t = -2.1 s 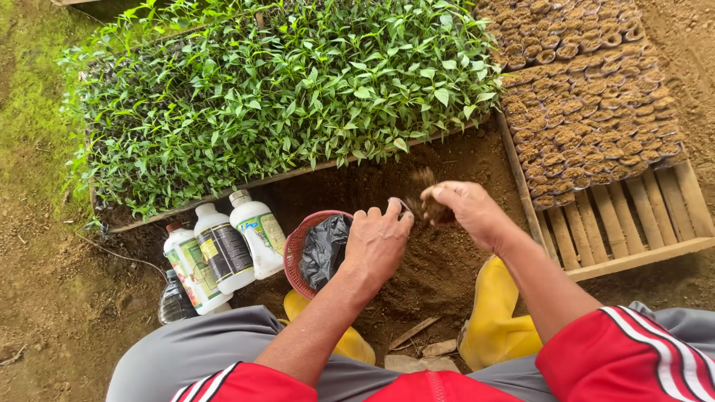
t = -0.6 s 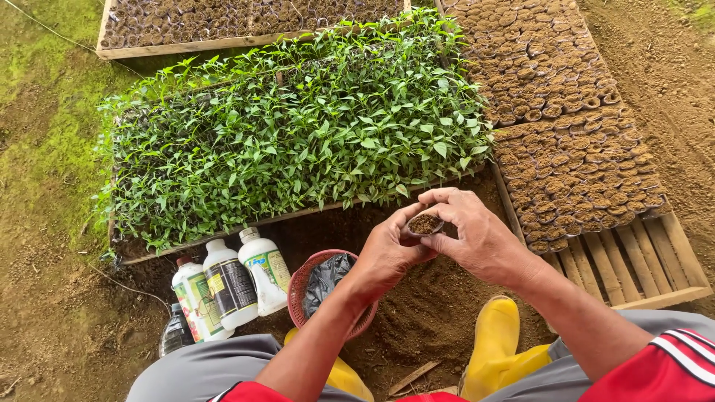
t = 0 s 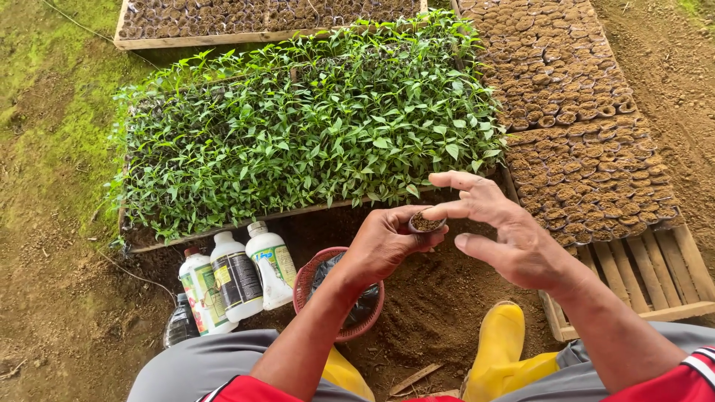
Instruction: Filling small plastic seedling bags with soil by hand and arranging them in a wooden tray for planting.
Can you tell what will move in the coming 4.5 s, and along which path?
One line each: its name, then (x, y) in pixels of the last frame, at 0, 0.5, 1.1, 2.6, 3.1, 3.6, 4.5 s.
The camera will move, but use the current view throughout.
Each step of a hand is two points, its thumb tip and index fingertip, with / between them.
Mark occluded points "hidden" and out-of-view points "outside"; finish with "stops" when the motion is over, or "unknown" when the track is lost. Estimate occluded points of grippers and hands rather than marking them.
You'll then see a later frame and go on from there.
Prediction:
small soil-filled plastic seedling bag: (426, 223) (424, 224) (426, 226) (416, 229) (442, 250) (431, 240) (429, 229)
left hand: (447, 236)/(444, 210) (444, 238)/(441, 214) (443, 241)/(441, 217) (432, 246)/(431, 220) (456, 269)/(455, 244) (452, 260)/(445, 248) (449, 247)/(442, 202)
right hand: (455, 237)/(421, 212) (459, 225)/(418, 224) (463, 220)/(421, 223) (435, 299)/(438, 310) (487, 175)/(486, 214) (461, 202)/(430, 232) (465, 224)/(446, 197)

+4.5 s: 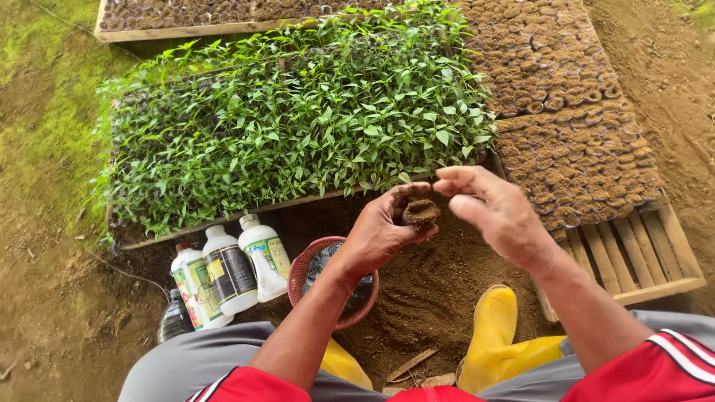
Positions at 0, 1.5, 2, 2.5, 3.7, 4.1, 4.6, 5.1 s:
small soil-filled plastic seedling bag: (420, 213) (576, 235) (583, 226) (576, 224) hidden hidden hidden hidden
left hand: (439, 229)/(432, 186) (433, 262)/(416, 215) (426, 261)/(410, 219) (429, 262)/(412, 221) (372, 260)/(370, 256) (323, 276)/(319, 269) (307, 269)/(304, 249) (309, 265)/(307, 251)
right hand: (455, 205)/(435, 180) (579, 243)/(576, 230) (593, 230)/(597, 218) (584, 230)/(595, 221) (573, 197)/(554, 156) (406, 252)/(397, 250) (342, 273)/(345, 269) (336, 264)/(332, 261)

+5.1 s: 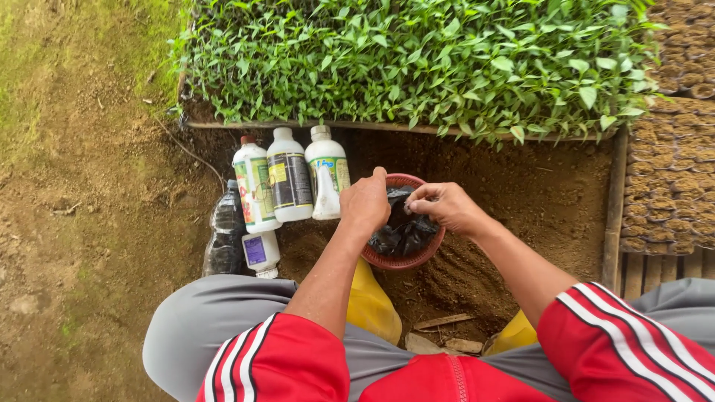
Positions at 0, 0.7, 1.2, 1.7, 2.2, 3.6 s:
small empty clear plastic seedling bag: (409, 208) (573, 176) (575, 166) (590, 158) (583, 164) (584, 164)
left hand: (380, 200)/(381, 184) (569, 185)/(564, 190) (560, 164)/(561, 167) (584, 151)/(569, 131) (571, 158)/(563, 166) (577, 162)/(584, 153)
right hand: (413, 208)/(408, 203) (584, 172)/(578, 177) (598, 161)/(594, 155) (605, 152)/(588, 177) (613, 154)/(593, 164) (587, 170)/(589, 172)

